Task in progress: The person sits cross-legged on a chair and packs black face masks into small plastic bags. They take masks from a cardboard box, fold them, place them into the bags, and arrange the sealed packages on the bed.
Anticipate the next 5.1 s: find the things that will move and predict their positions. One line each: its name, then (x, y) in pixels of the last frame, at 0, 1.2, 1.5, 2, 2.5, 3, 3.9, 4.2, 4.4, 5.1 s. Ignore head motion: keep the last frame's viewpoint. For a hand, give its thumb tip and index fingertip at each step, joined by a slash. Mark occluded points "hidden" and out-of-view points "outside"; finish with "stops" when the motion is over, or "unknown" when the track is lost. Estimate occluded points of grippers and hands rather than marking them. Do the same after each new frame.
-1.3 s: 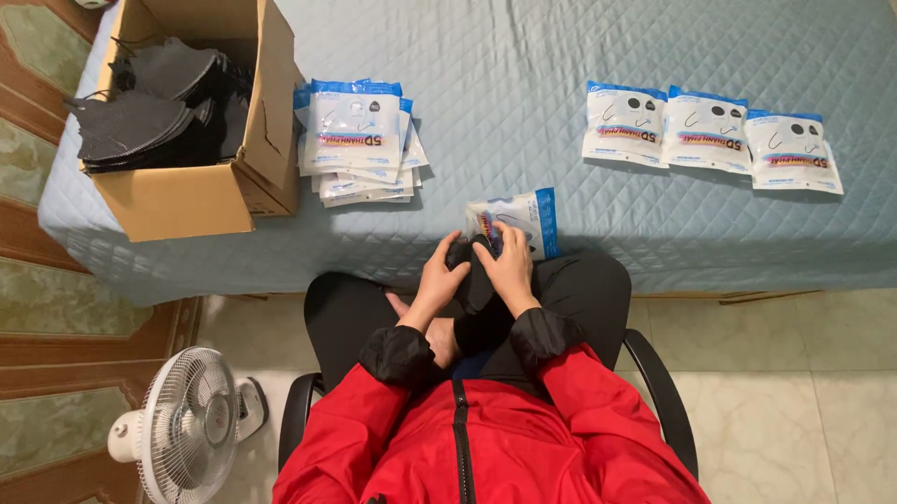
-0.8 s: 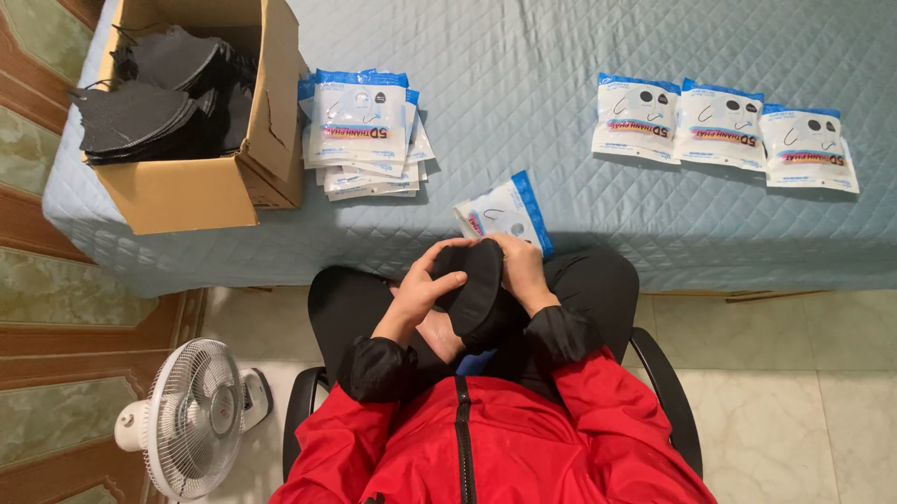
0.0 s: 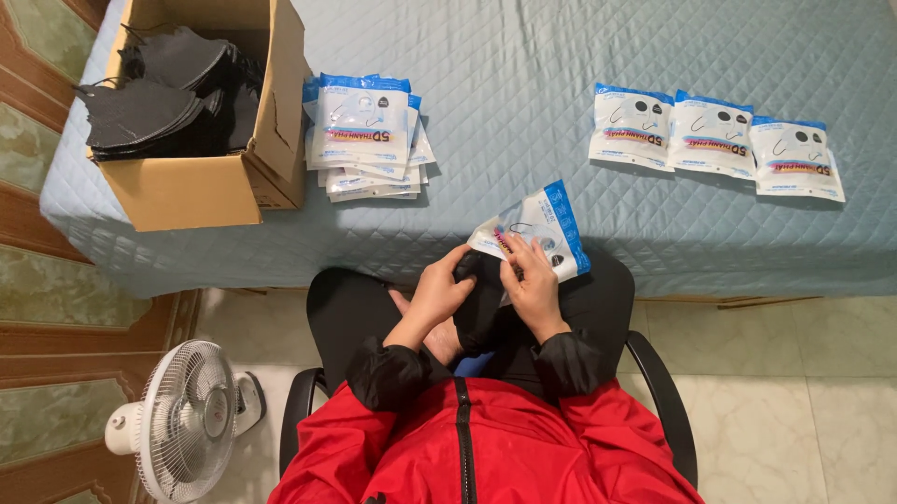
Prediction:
white and blue plastic mask bag: (533, 235) (527, 234) (527, 236) (513, 233) (514, 230) (519, 244) (486, 225) (502, 224) (499, 228) (545, 211)
left hand: (475, 278)/(473, 245) (484, 282)/(474, 256) (481, 272)/(469, 259) (499, 292)/(491, 261) (494, 273)/(484, 274) (483, 285)/(486, 269) (486, 260)/(485, 250) (496, 273)/(477, 258) (474, 268)/(472, 271) (498, 238)/(503, 235)
right hand: (500, 260)/(506, 265) (493, 271)/(497, 278) (491, 270)/(495, 278) (497, 265)/(501, 274) (483, 269)/(487, 276) (486, 266)/(492, 274) (503, 266)/(529, 248) (500, 252)/(495, 260) (506, 256)/(496, 262) (547, 233)/(546, 235)

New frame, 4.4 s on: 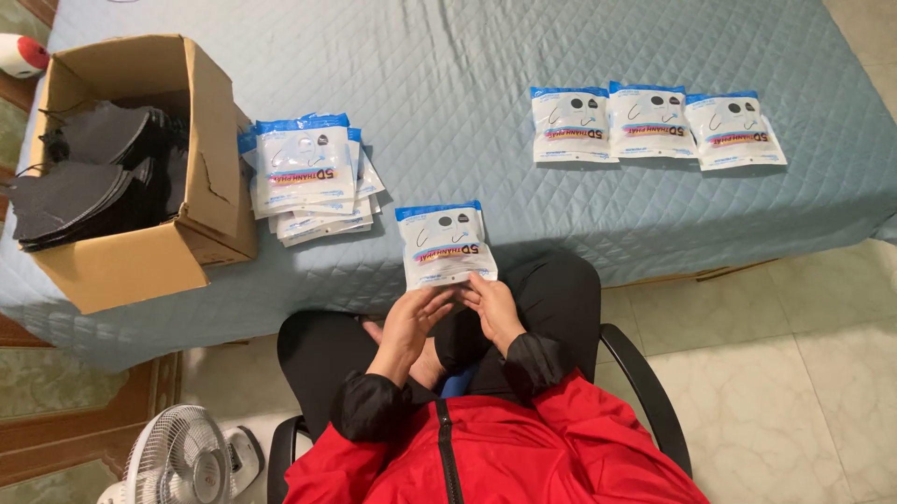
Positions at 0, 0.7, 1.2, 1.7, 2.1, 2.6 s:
white and blue plastic mask bag: (446, 245) (495, 219) (688, 132) (720, 117) (715, 128) (715, 128)
left hand: (433, 286)/(432, 290) (453, 252)/(460, 248) (476, 271)/(473, 210) (476, 272)/(471, 209) (477, 269)/(477, 205) (452, 294)/(453, 270)
right hand: (467, 268)/(460, 275) (506, 238)/(506, 240) (684, 155)/(693, 158) (730, 138)/(725, 142) (540, 155)/(540, 146) (430, 220)/(439, 190)

